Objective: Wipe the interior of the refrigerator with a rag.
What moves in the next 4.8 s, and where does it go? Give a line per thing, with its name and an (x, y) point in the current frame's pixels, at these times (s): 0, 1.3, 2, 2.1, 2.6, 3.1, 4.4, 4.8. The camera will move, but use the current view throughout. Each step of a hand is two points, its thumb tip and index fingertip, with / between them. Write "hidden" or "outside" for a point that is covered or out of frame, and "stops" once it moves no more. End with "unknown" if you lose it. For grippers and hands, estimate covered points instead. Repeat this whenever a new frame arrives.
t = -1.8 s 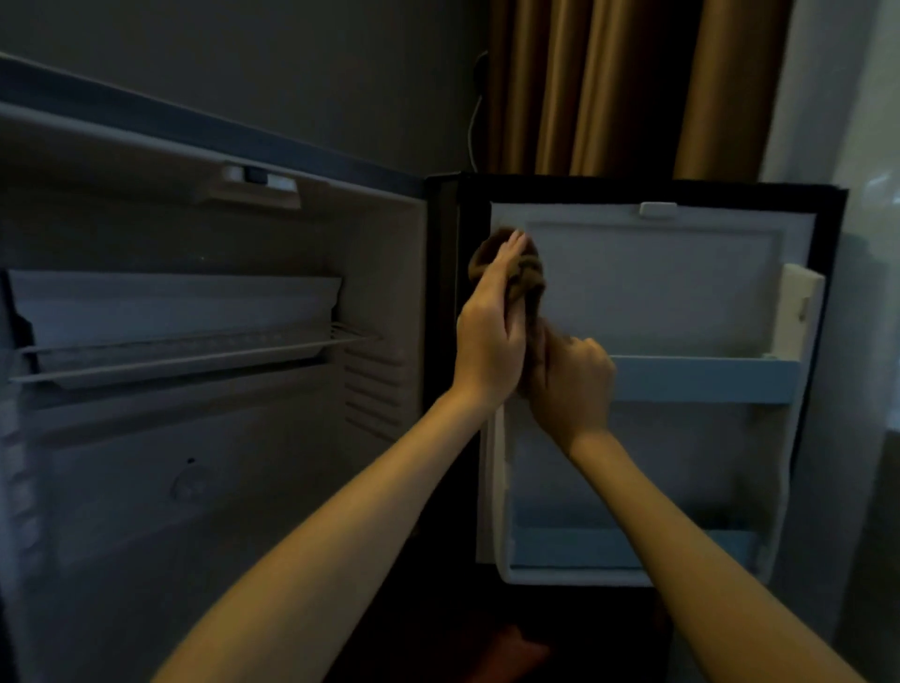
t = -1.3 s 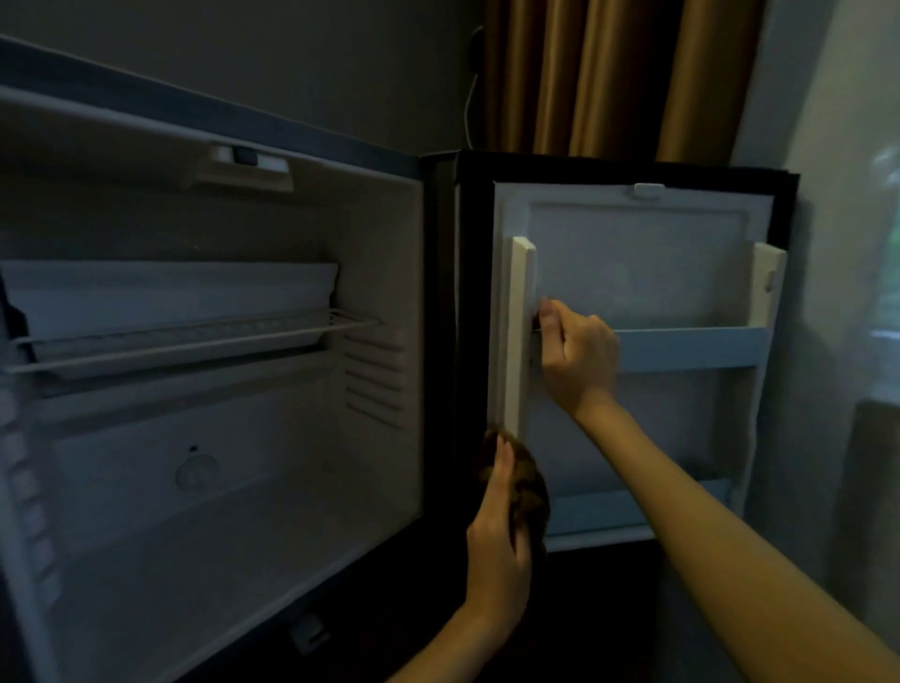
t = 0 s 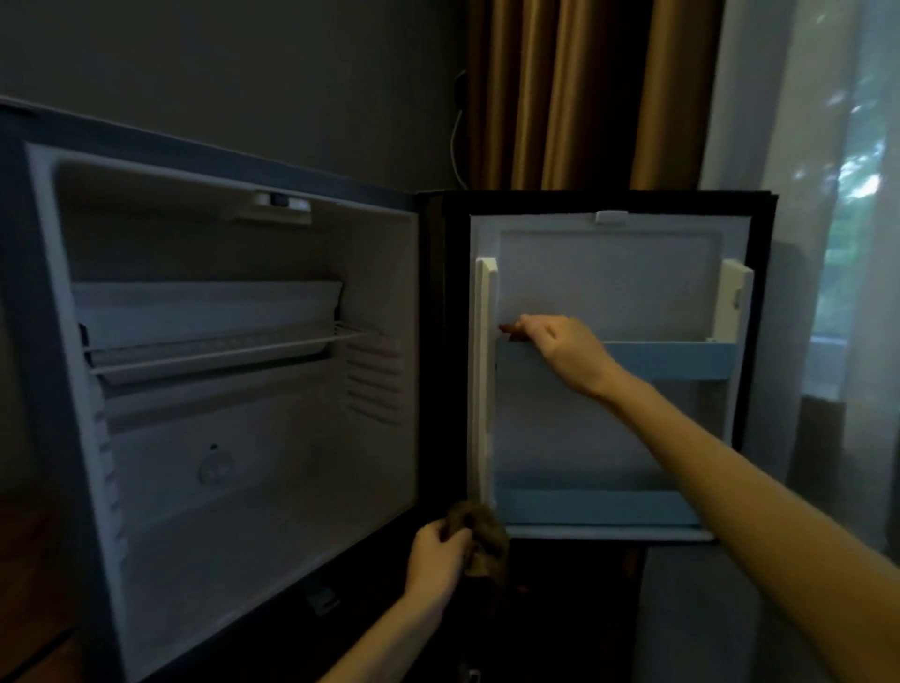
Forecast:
brown rag: (480, 549) (529, 394) (610, 400) (659, 402) (598, 407) (631, 404) (606, 386) (542, 259)
left hand: (464, 541)/(477, 536) (470, 350)/(497, 319) (475, 364)/(482, 337) (468, 372)/(482, 338) (480, 368)/(494, 333) (455, 382)/(482, 338) (473, 377)/(482, 350) (518, 389)/(527, 350)
right hand: (521, 318)/(503, 332) (530, 327)/(514, 318) (581, 369)/(592, 365) (629, 373)/(631, 370) (569, 372)/(589, 354) (602, 383)/(607, 358) (597, 339)/(580, 326) (525, 246)/(517, 231)

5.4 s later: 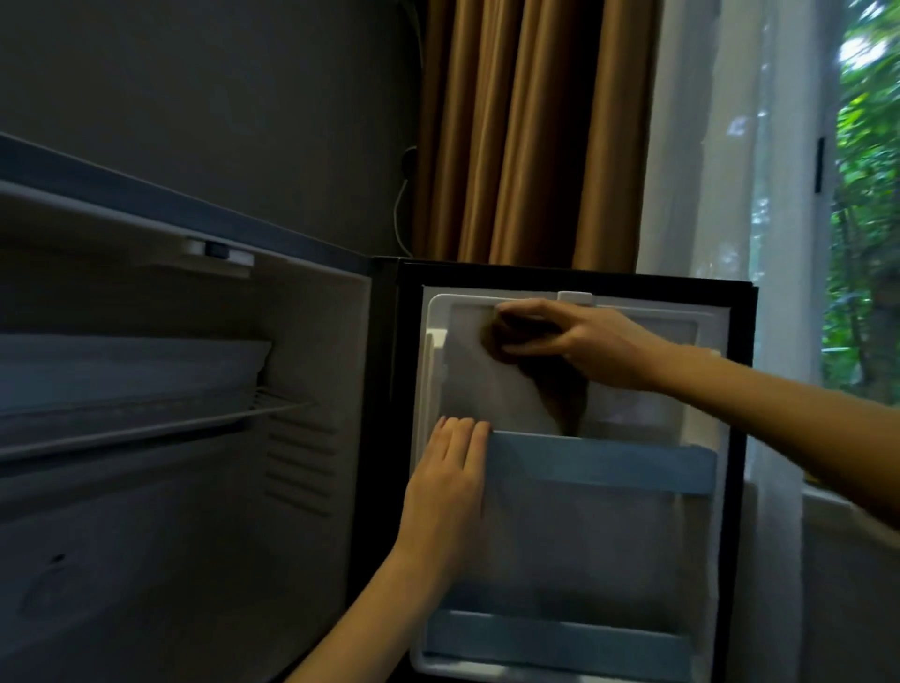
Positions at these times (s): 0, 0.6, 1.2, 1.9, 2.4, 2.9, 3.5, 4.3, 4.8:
brown rag: (537, 360) (646, 412) (670, 397) (576, 360) (578, 355) (565, 315) (634, 312) (459, 334) (666, 410)
left hand: (474, 495)/(476, 436) (478, 493)/(483, 436) (474, 484)/(479, 435) (478, 493)/(477, 435) (479, 499)/(480, 440) (478, 481)/(480, 438) (482, 481)/(488, 449) (477, 480)/(472, 457) (466, 521)/(477, 441)
right hand: (548, 350)/(502, 334) (635, 405)/(633, 415) (694, 383)/(668, 390) (569, 341)/(556, 333) (589, 342)/(581, 342) (566, 343)/(572, 297) (660, 345)/(658, 312) (467, 351)/(463, 327) (729, 436)/(684, 414)

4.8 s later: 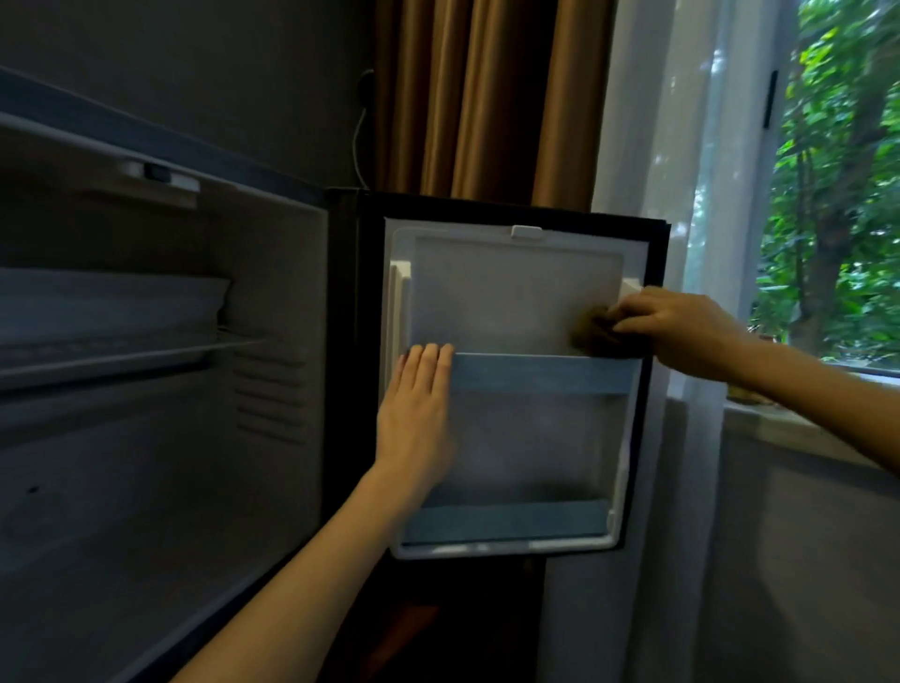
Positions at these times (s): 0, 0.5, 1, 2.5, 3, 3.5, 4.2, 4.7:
brown rag: (607, 334) (462, 350) (642, 409) (648, 514) (429, 518) (436, 539) (554, 547) (446, 546)
left hand: (426, 436)/(435, 367) (424, 397)/(425, 316) (428, 413)/(434, 354) (454, 498)/(481, 419) (349, 580)/(370, 476) (400, 570)/(400, 494) (401, 558)/(398, 496) (406, 565)/(404, 510)
right hand: (659, 355)/(622, 336) (449, 385)/(458, 335) (642, 427)/(650, 394) (642, 538)/(641, 512) (432, 524)/(428, 499) (394, 536)/(407, 496) (505, 542)/(533, 520) (425, 515)/(436, 523)

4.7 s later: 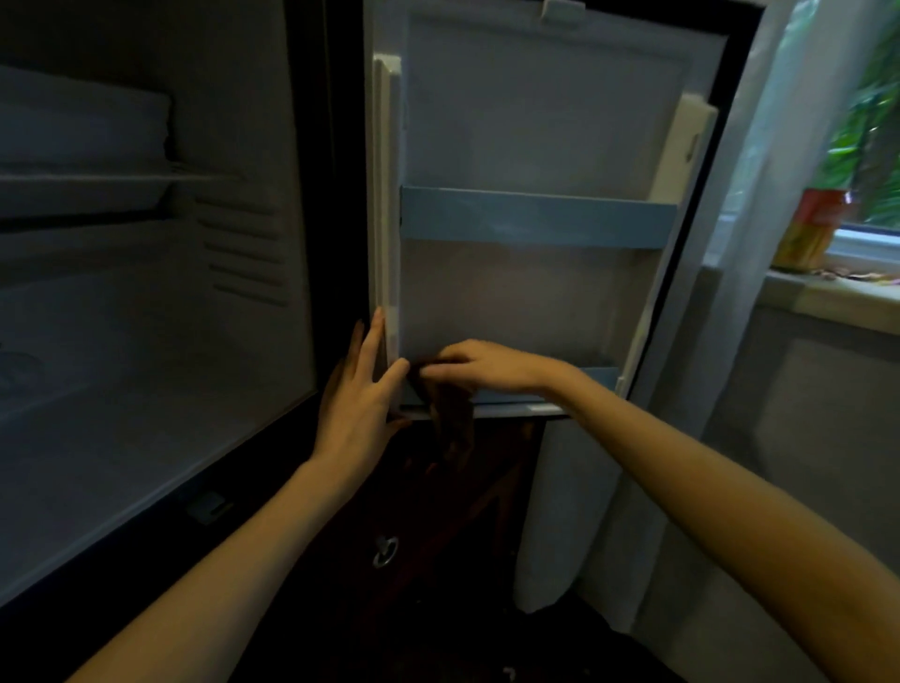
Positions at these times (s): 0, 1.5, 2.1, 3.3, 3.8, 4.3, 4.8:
brown rag: (446, 408) (422, 414) (618, 420) (585, 363) (554, 378) (539, 344) (481, 368)
left hand: (405, 426)/(402, 374) (389, 426)/(388, 375) (396, 435)/(395, 373) (487, 441)/(487, 388) (490, 438)/(490, 386) (491, 448)/(491, 390) (411, 475)/(401, 384)
right hand: (423, 378)/(435, 386) (406, 402)/(417, 381) (587, 407)/(557, 380) (610, 385)/(586, 371) (575, 386)/(554, 375) (542, 346)/(518, 350) (434, 371)/(412, 354)

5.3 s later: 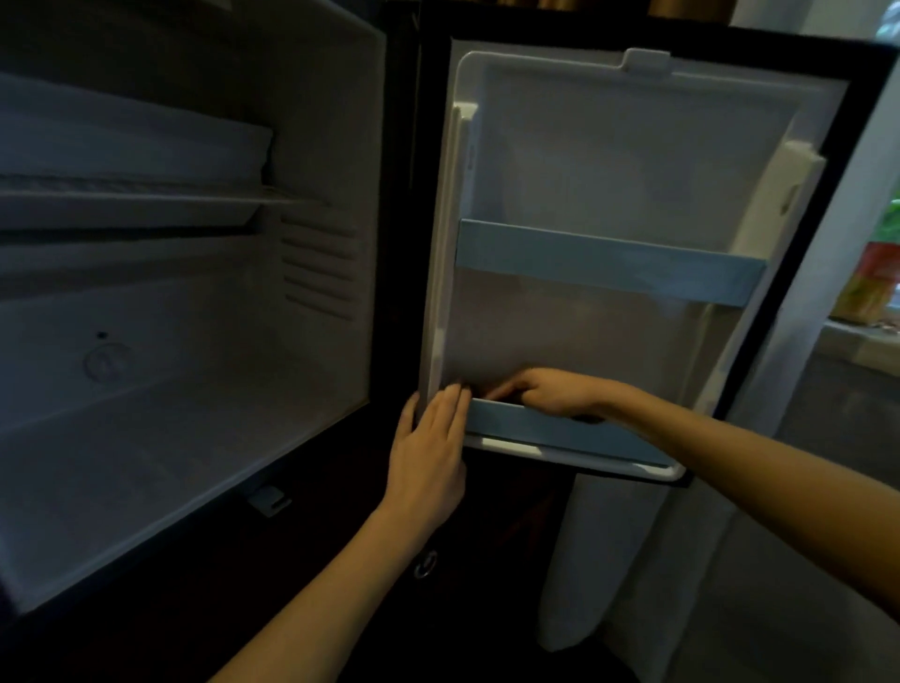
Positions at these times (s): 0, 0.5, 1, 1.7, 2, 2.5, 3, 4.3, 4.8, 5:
brown rag: (492, 393) (622, 418) (518, 348) (519, 351) (529, 334) (523, 317) (643, 307) (666, 491) (550, 489) (553, 545)
left hand: (451, 475)/(459, 400) (451, 465)/(452, 399) (493, 405)/(483, 419) (490, 411)/(483, 417) (494, 408)/(489, 414) (500, 406)/(489, 415) (502, 429)/(502, 415) (487, 408)/(491, 386) (478, 426)/(489, 390) (512, 496)/(525, 445)
right hand: (533, 402)/(484, 404) (669, 424)/(619, 434) (560, 335)/(543, 338) (528, 369)/(549, 362) (541, 325)/(536, 325) (528, 338)/(510, 310) (619, 329)/(634, 301) (684, 487)/(694, 477) (559, 488)/(553, 476) (566, 559)/(550, 529)

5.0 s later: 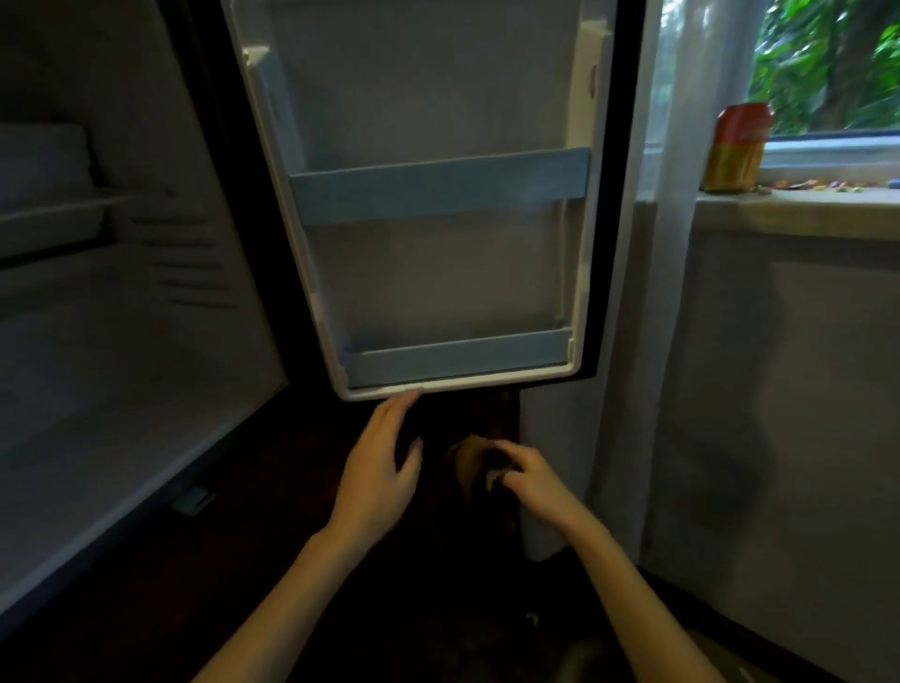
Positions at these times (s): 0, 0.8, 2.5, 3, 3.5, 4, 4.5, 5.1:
brown rag: (481, 469) (536, 425) hidden hidden (452, 396) (586, 345) (580, 327) (382, 404)
left hand: (423, 435)/(425, 385) (531, 420)/(537, 412) (405, 352)/(447, 329) (405, 346)/(451, 325) (411, 354)/(440, 342) (412, 354)/(442, 341) (421, 358)/(442, 331) (354, 405)/(359, 385)
right hand: (496, 478)/(473, 455) (627, 431)/(602, 402) unknown

